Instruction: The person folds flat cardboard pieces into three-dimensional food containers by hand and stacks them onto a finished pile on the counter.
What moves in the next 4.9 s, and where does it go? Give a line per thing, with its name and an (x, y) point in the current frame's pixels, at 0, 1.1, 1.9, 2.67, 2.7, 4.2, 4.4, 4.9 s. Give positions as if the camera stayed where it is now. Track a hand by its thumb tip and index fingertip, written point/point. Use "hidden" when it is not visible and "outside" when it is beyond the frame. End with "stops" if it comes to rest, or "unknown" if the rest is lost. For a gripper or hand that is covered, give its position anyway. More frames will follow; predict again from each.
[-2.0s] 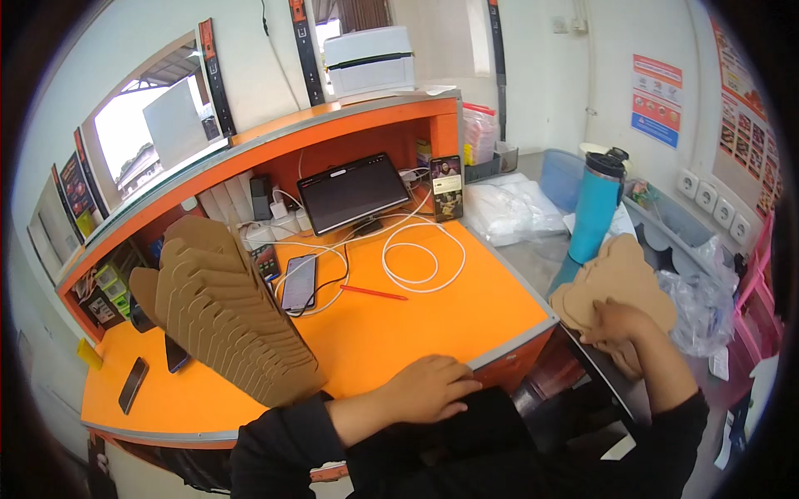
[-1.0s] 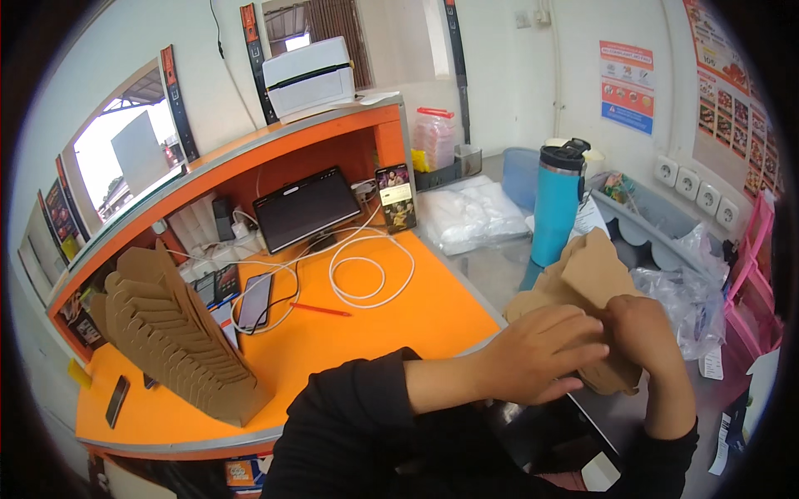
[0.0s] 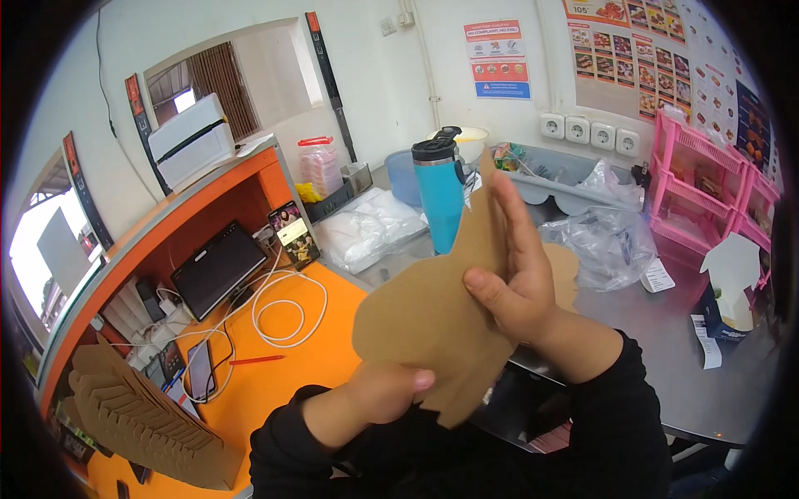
brown cardboard food container: (443, 312) (393, 282) (381, 274) (415, 380) (412, 375) (375, 336) (409, 351) (363, 278)
left hand: (429, 376)/(460, 300) (369, 285)/(419, 253) (358, 305)/(411, 261) (397, 365)/(412, 317) (387, 361)/(395, 309) (332, 311)/(332, 278) (363, 381)/(380, 311) (373, 352)/(406, 302)
right hand: (463, 275)/(504, 178) (475, 351)/(485, 320) (459, 339)/(473, 271) (422, 342)/(396, 302) (410, 346)/(384, 318) (444, 378)/(420, 335) (435, 364)/(413, 290) (426, 342)/(419, 346)

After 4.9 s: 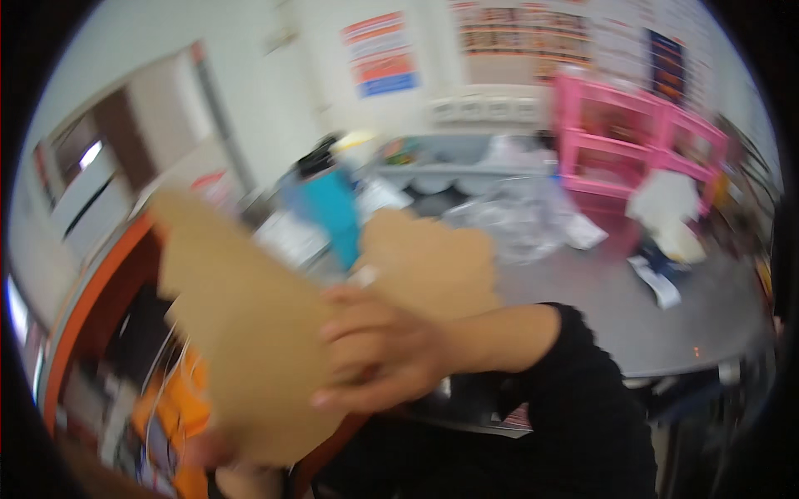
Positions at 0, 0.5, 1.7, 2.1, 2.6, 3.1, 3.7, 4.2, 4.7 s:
brown cardboard food container: (250, 337) (418, 378) (303, 279) (343, 307) (409, 392) (396, 359) (343, 396) (229, 365) (127, 324)
left hand: (279, 416)/(301, 352) (400, 444)/(426, 393) (274, 338)/(323, 296) (340, 384)/(358, 319) (365, 400)/(399, 374) (355, 407)/(380, 348) (319, 419)/(336, 357) (168, 374)/(196, 348) unknown
right hand: (341, 385)/(330, 394) (391, 362)/(329, 315) (375, 335)/(379, 284) (375, 357)/(335, 245) (398, 349)/(384, 350) (420, 321)/(408, 332) (398, 377)/(375, 340) (343, 475)/(272, 457) (169, 437)/(61, 340)

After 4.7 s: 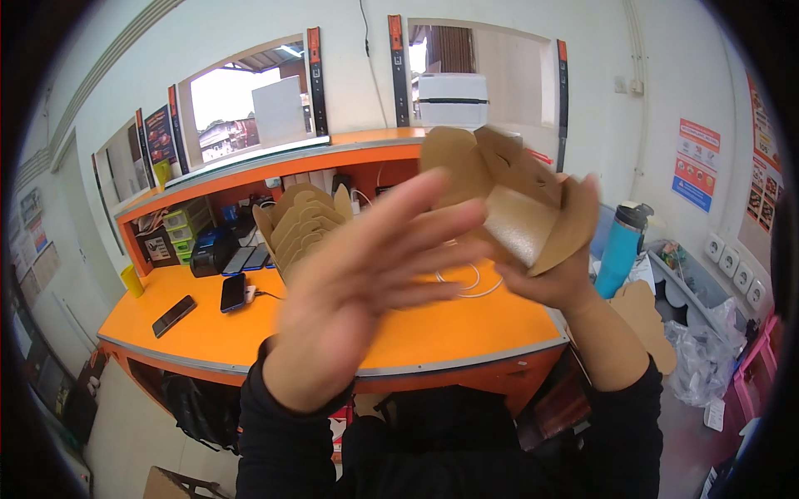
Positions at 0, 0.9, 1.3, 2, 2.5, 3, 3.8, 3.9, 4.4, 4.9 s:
brown cardboard food container: (512, 200) (303, 151) (302, 195) (297, 203) (296, 198) (310, 195) stops
brown cardboard food container: (643, 322) (643, 322) (643, 322) (643, 322) (643, 322) (627, 328) (634, 320) (630, 319) (644, 361) (663, 298)
stack of nested cardboard containers: (303, 237) (303, 237) (295, 273) (313, 274) stops
left hand: (373, 317)/(421, 169) (308, 259)/(273, 217) (274, 243)/(282, 244) (276, 234)/(259, 184) (256, 237)/(241, 193) (488, 442)/(521, 426) (611, 344)/(630, 316) (602, 345)/(617, 327) (613, 336)/(613, 329) (610, 308)/(615, 300)
right hand: (500, 269)/(558, 184) (318, 136)/(321, 111) (316, 225)/(343, 146) (326, 180)/(324, 170) (349, 192)/(353, 158) (590, 374)/(606, 356) (632, 361)/(636, 359) (648, 354)/(647, 349) (691, 324)/(694, 321) (646, 309)/(669, 269)

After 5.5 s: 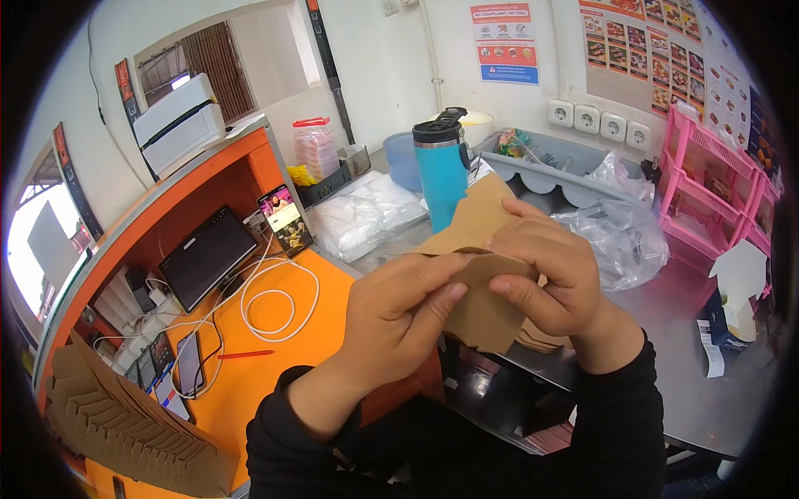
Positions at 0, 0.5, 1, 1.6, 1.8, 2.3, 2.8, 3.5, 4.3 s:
brown cardboard food container: (481, 268) (426, 250) (411, 224) (434, 268) (457, 307) (446, 328) (449, 297) (457, 329) (422, 257)
left hand: (463, 294)/(466, 269) (308, 261)/(424, 211) (390, 244)/(435, 211) (422, 303)/(444, 244) (447, 323)/(475, 293) (435, 311)/(466, 301) (434, 303)/(454, 255) (433, 325)/(464, 282) (414, 269)/(446, 238)
right hand: (497, 288)/(489, 251) (500, 319)/(507, 300) (495, 277)/(518, 266) (468, 304)/(478, 193) (467, 300)/(461, 197) (486, 281)/(463, 267) (509, 264)/(502, 239) (525, 322)/(521, 311) (488, 301)/(470, 277)

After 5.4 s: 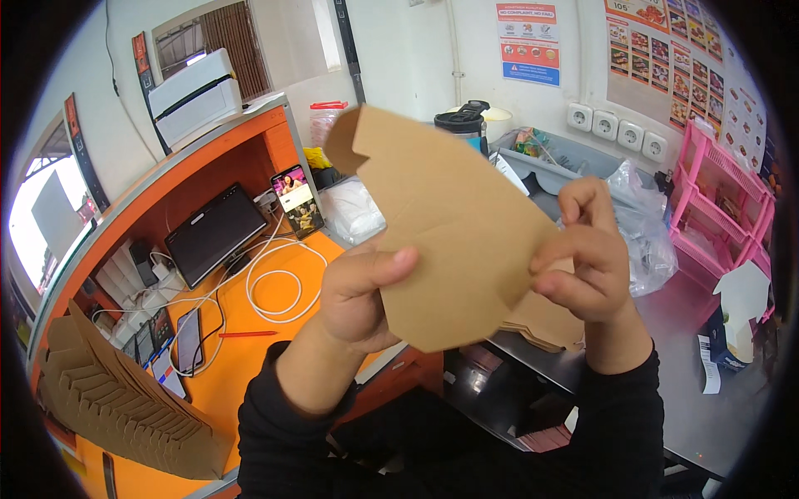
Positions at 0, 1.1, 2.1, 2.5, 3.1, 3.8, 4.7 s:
brown cardboard food container: (449, 237) (447, 245) (489, 291) (493, 310) (469, 322) (410, 235) (46, 332)
left hand: (390, 230)/(466, 209) (455, 298)/(476, 240) (455, 292)/(484, 258) (460, 299)/(490, 273) (438, 291)/(477, 268) (364, 203)/(392, 189) unknown
right hand: (527, 290)/(543, 266) (483, 297)/(483, 187) (544, 265)/(539, 240) (552, 300)/(543, 301) (525, 323)/(504, 262) (455, 352)/(420, 289) (95, 404)/(77, 176)

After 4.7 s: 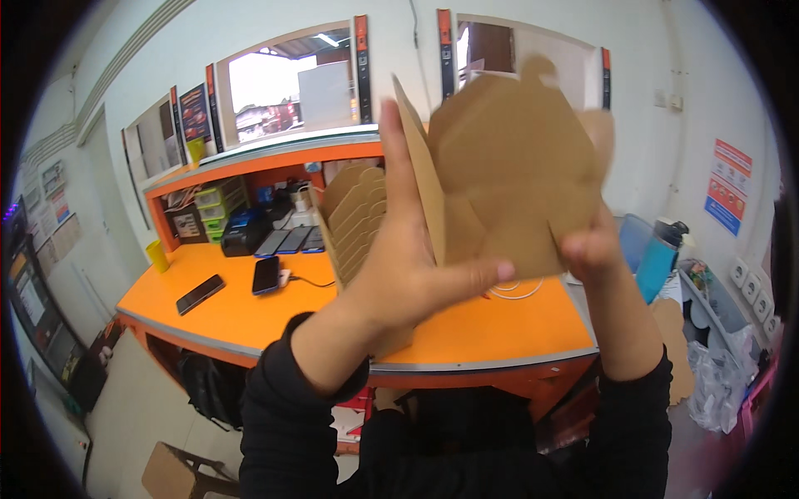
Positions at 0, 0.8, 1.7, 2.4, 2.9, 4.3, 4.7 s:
brown cardboard food container: (506, 181) (356, 165) stops
stack of nested cardboard containers: (360, 243) (373, 272) (376, 270) (379, 273) (375, 271) stops
left hand: (504, 262)/(393, 119) (338, 237)/(344, 218) (343, 209)/(311, 124) (342, 192)/(325, 128) (344, 213)/(326, 130) (338, 201)/(313, 134) (336, 214)/(313, 129)
right hand: (566, 241)/(541, 130) (390, 204)/(403, 122) (398, 199)/(391, 132) (399, 186)/(387, 143) (397, 200)/(392, 129) (396, 199)/(397, 134) (401, 206)/(393, 122)

